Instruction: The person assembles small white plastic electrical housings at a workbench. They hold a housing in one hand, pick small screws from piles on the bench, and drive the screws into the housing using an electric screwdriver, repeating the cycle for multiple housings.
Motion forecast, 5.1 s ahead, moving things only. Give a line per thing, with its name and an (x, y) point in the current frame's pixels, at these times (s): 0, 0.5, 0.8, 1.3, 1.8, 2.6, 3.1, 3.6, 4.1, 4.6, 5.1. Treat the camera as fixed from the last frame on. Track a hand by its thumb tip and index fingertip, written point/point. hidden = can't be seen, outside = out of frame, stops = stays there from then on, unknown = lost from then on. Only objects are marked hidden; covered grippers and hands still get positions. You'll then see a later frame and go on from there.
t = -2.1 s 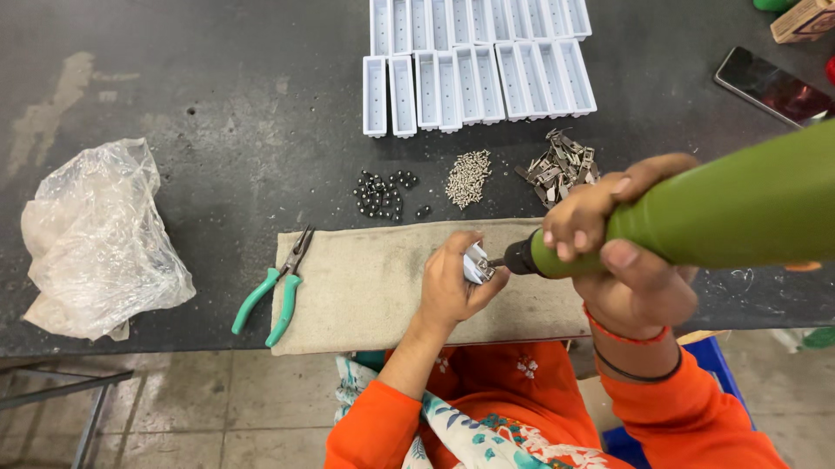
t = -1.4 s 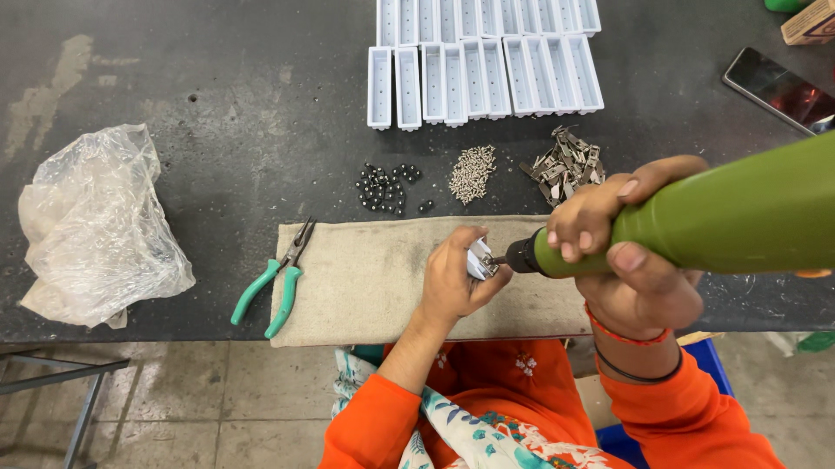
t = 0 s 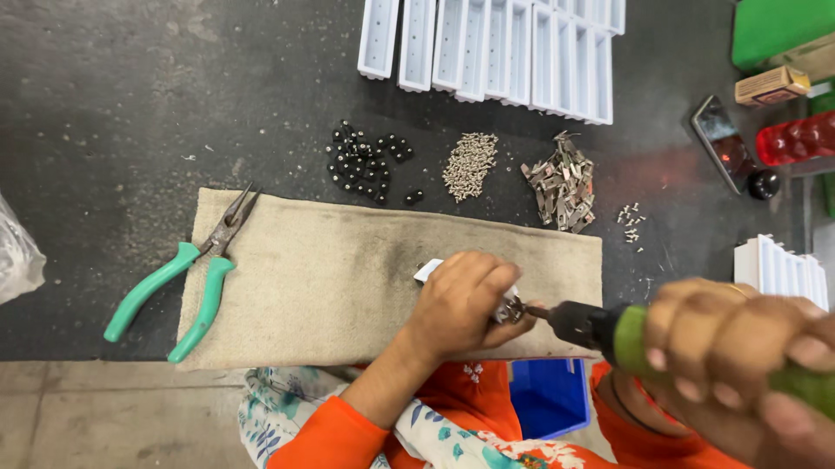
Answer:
green electric screwdriver: (711, 358) outside (403, 81) stops
white plastic housing: (470, 289) (487, 304) (510, 307) (568, 302) (571, 300) (557, 309) (487, 354) (488, 366) (529, 316) (728, 286) (736, 274)
left hand: (536, 315)/(515, 268) (478, 299)/(459, 256) (485, 296)/(467, 254) (505, 301)/(501, 254) (505, 297)/(508, 253) (508, 294)/(508, 259) (452, 339)/(424, 286) (434, 343)/(420, 283) (454, 300)/(446, 270) (445, 289)/(437, 275) (448, 292)/(441, 277)
right hand: (783, 417)/(814, 348) (645, 341)/(661, 281) (522, 309)/(526, 293) (529, 321)/(551, 300) (533, 315)/(551, 296) (527, 316)/(541, 296) (478, 345)/(445, 319) (477, 364)/(451, 335) (511, 331)/(508, 313) (656, 292)/(675, 296) (679, 288)/(694, 295)

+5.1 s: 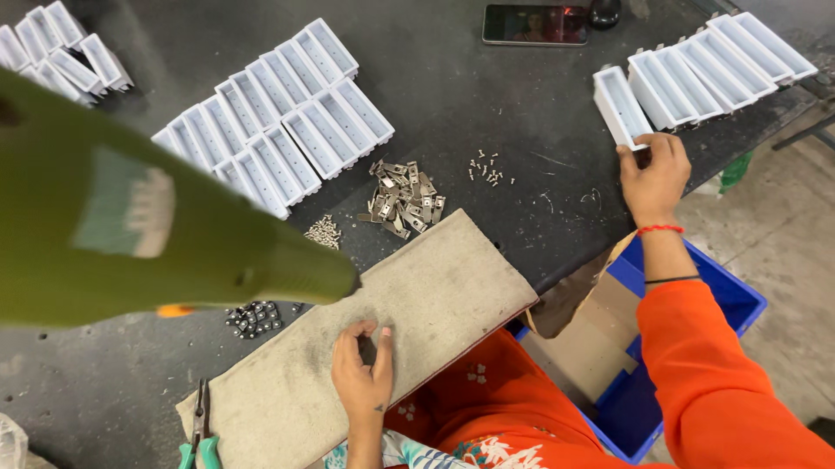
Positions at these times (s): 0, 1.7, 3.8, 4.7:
white plastic housing: (202, 228) (202, 228) (202, 228) (285, 335)
left hand: (385, 332)/(372, 326) (195, 434)/(188, 428) unknown
right hand: (621, 148)/(638, 143) (634, 145)/(662, 144) (619, 165)/(624, 168) (436, 177)/(436, 171)

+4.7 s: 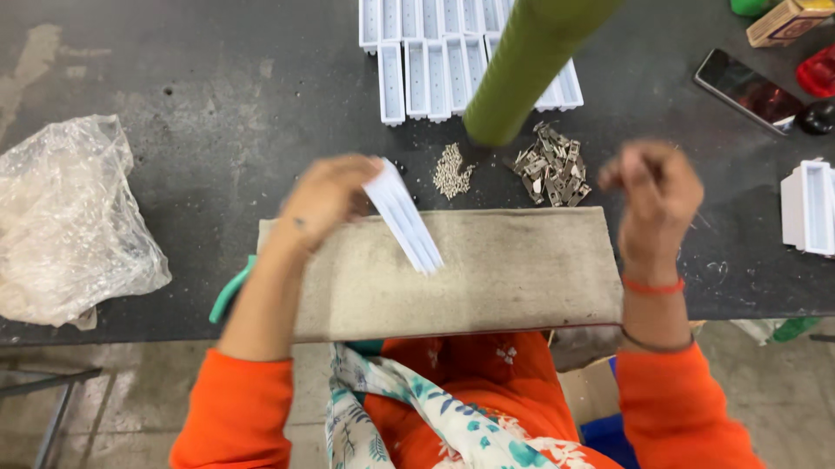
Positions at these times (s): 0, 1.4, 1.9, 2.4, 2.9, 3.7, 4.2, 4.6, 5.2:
green electric screwdriver: (535, 59) (608, 168) (599, 163) (588, 163) (564, 170) (609, 154) (594, 164) (588, 164) (610, 151)
white plastic housing: (402, 216) (452, 254) stops
left hand: (371, 168)/(383, 177) (417, 203)/(406, 186) (415, 209)/(410, 197) (413, 210)/(409, 202) (406, 203)/(402, 191) (457, 256)/(457, 244) (457, 256)/(456, 248) (459, 257)/(458, 247) (469, 276)/(440, 242)
right hand: (637, 160)/(631, 156) (524, 211)/(526, 180) (508, 202)/(519, 174) (492, 202)/(507, 176) (472, 201)/(488, 181) (512, 196)/(525, 169) (502, 198)/(514, 174) (491, 195)/(508, 178) (505, 190)/(519, 173)

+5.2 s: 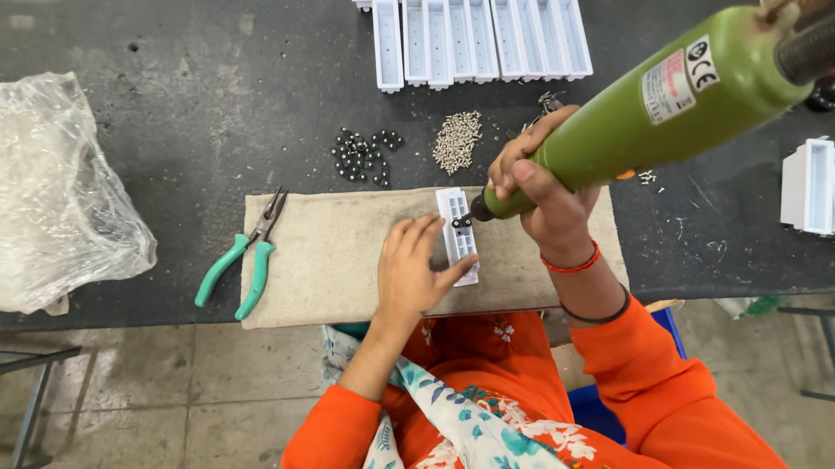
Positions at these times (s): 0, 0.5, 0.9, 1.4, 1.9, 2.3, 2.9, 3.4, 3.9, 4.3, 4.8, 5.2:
green electric screwdriver: (633, 124) (603, 127) (574, 108) (671, 89) (715, 80) (787, 125) (822, 188) (787, 236) (780, 133) outside stops
white plastic housing: (458, 237) (458, 236) (457, 236) (433, 244) (456, 250) stops
left hand: (471, 254)/(441, 219) (474, 258)/(444, 221) (476, 259)/(441, 223) (428, 254)/(414, 228) (470, 257)/(444, 220) (474, 245)/(449, 223) (482, 249)/(459, 223) (485, 250)/(463, 224) (489, 246)/(463, 224) (488, 247)/(460, 224) (482, 254)/(458, 227) (483, 247)/(456, 227)
right hand: (519, 165)/(535, 146) (500, 173)/(517, 149) (481, 165)/(495, 141) (527, 166)/(545, 138) (562, 151)/(587, 119) (577, 194)/(599, 147) (607, 241)/(609, 186) (597, 273)/(599, 219) (598, 232)/(596, 158) (503, 272)/(508, 242) (478, 271)/(481, 246) (513, 149)/(518, 134)

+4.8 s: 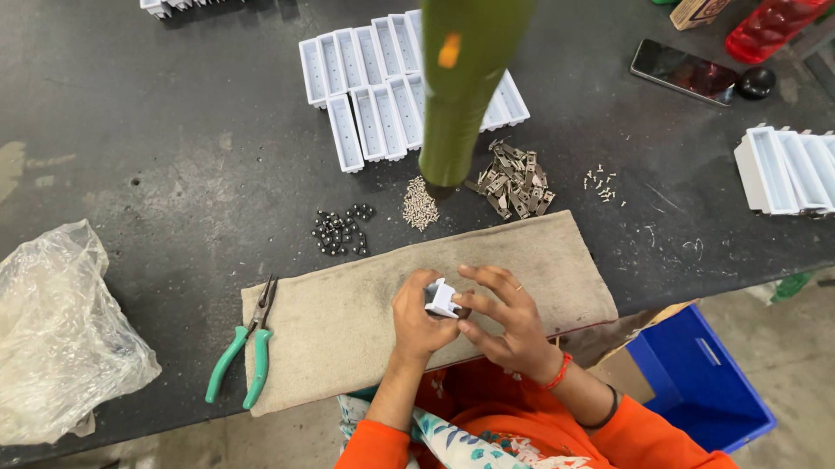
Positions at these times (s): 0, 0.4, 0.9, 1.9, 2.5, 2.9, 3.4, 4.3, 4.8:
metal contact strip: hidden hidden hidden (469, 292) (448, 305) (450, 308) (441, 306) (442, 303) hidden
right hand: (463, 319)/(459, 295) (478, 196)/(479, 182) (481, 195)/(483, 186) (473, 311)/(474, 283) (455, 324)/(460, 300) (454, 326)/(461, 304) (446, 218)/(446, 213) (448, 227)/(447, 220) (452, 308)/(447, 295)

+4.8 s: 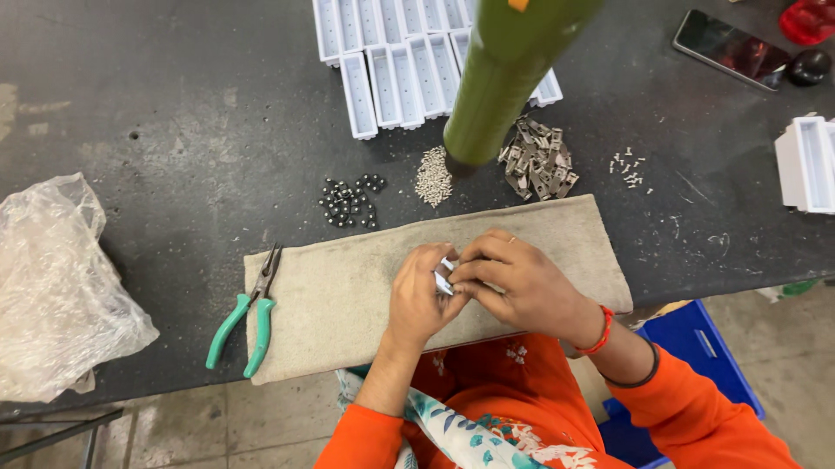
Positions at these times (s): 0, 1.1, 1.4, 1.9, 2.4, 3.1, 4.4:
green electric screwdriver: (509, 65) (509, 65) (628, 101) (679, 243) (659, 244) (606, 297) (577, 40)
white plastic housing: (444, 276) (439, 276) (445, 273) (453, 271) (444, 269) (430, 268) (462, 296)
metal contact strip: hidden (446, 282) (453, 279) (463, 275) (471, 274) (469, 280) (470, 295)
left hand: (471, 281)/(449, 246) (474, 274)/(441, 247) (481, 272)/(446, 246) (486, 276)/(454, 242) (493, 273)/(461, 240) (499, 272)/(462, 251) (479, 303)/(454, 253)
right hand: (463, 291)/(458, 278) (553, 232)/(593, 169) (479, 198)/(507, 153) (583, 267)/(592, 238) (596, 256)/(604, 225) (609, 328)/(614, 281) (483, 308)/(491, 286)

